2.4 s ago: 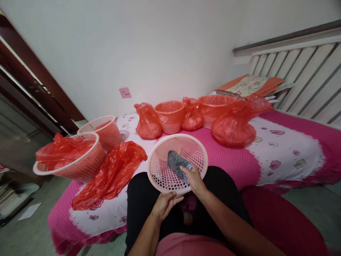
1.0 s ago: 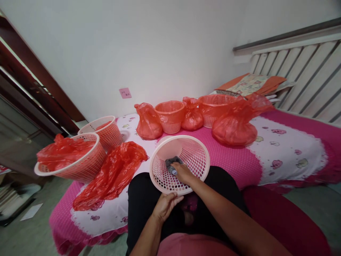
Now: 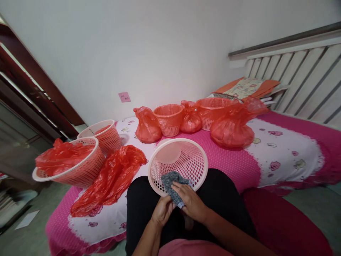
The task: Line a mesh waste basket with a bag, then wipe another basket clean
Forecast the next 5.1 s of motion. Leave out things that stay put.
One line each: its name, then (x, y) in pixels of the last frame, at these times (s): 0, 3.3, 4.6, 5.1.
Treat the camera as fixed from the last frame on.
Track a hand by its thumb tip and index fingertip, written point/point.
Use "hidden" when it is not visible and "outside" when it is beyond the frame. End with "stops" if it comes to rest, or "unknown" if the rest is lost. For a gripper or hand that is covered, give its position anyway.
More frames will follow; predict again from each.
gray cleaning cloth: (174, 186) (173, 183) (190, 206) (182, 173)
right hand: (181, 204)/(170, 188) (182, 197)/(170, 183) (194, 189)/(188, 191) (189, 170)/(186, 166)

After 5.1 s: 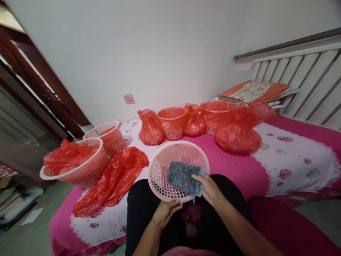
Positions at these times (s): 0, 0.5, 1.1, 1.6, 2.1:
gray cleaning cloth: (185, 178) (172, 159) (174, 169) (174, 172) (175, 176)
right hand: (192, 175)/(189, 171) (177, 170)/(169, 159) (176, 175)/(169, 169) unknown

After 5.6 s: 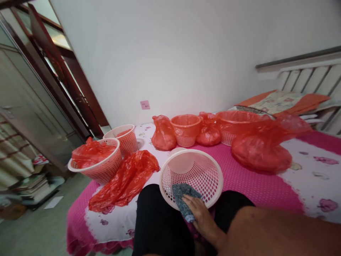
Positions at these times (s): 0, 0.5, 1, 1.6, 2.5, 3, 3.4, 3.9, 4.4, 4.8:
empty pink mesh waste basket: hidden (194, 177) (193, 177) (193, 183) (192, 184) (196, 182) (195, 182) (194, 181) (194, 181) (192, 179)
gray cleaning cloth: hidden (185, 196) (183, 195) (183, 196) (186, 176) (186, 176) (186, 183) (184, 194) (184, 199) (183, 198)

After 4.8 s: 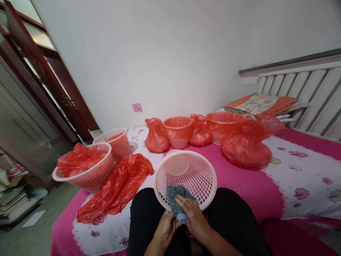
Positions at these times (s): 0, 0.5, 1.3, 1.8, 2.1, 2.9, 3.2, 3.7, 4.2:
empty pink mesh waste basket: (185, 181) (189, 179) (183, 180) (185, 173) (184, 175) (185, 175) (183, 175) (182, 174) (179, 172)
gray cleaning cloth: (178, 200) (178, 198) (175, 203) (181, 193) (179, 191) (174, 170) (174, 171) (169, 171) hidden
left hand: (180, 207)/(181, 207) (178, 206)/(182, 205) (184, 215)/(183, 207) (182, 203)/(182, 199) (184, 205)/(184, 199) (178, 201)/(180, 195) (177, 200)/(182, 196) (176, 199)/(182, 196) (176, 197)/(181, 192)
right hand: (183, 215)/(174, 199) (183, 214)/(174, 197) (181, 218)/(175, 203) (185, 201)/(181, 190) (184, 193)/(184, 187) (177, 173)/(173, 170) (178, 178)/(174, 170) (170, 173)/(168, 174) unknown

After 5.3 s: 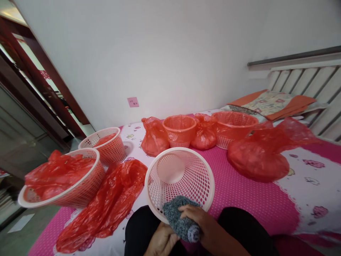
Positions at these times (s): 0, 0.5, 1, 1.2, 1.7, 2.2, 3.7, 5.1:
empty pink mesh waste basket: hidden (180, 181) (182, 183) (182, 185) (188, 188) (190, 190) (189, 189) (183, 183)
gray cleaning cloth: (180, 217) (176, 214) (171, 213) (172, 213) (178, 172) (173, 183) (179, 201) (192, 210)
right hand: (189, 230)/(180, 219) (183, 231)/(173, 211) (177, 228)/(166, 209) (180, 227)/(169, 210) (186, 183)/(177, 168) (178, 188)/(172, 179) (184, 214)/(175, 198) (200, 217)/(189, 214)

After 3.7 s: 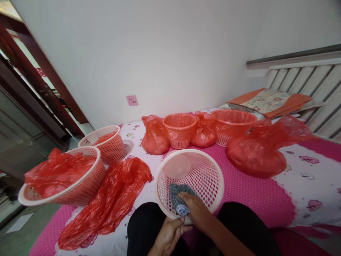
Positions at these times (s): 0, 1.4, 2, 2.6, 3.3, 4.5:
empty pink mesh waste basket: (190, 185) (185, 180) (184, 175) (184, 177) (189, 184) (189, 184)
gray cleaning cloth: (180, 198) (194, 205) (186, 205) (180, 210) (186, 185) (177, 178)
left hand: (186, 219)/(187, 211) (181, 217)/(179, 209) (182, 214)/(183, 209) (184, 218)/(183, 209) (186, 221)/(185, 205) (184, 220)/(182, 200)
right hand: (185, 210)/(176, 195) (202, 212)/(191, 209) (190, 217)/(179, 205) (183, 225)/(173, 209) (196, 197)/(185, 181) (175, 185)/(172, 178)

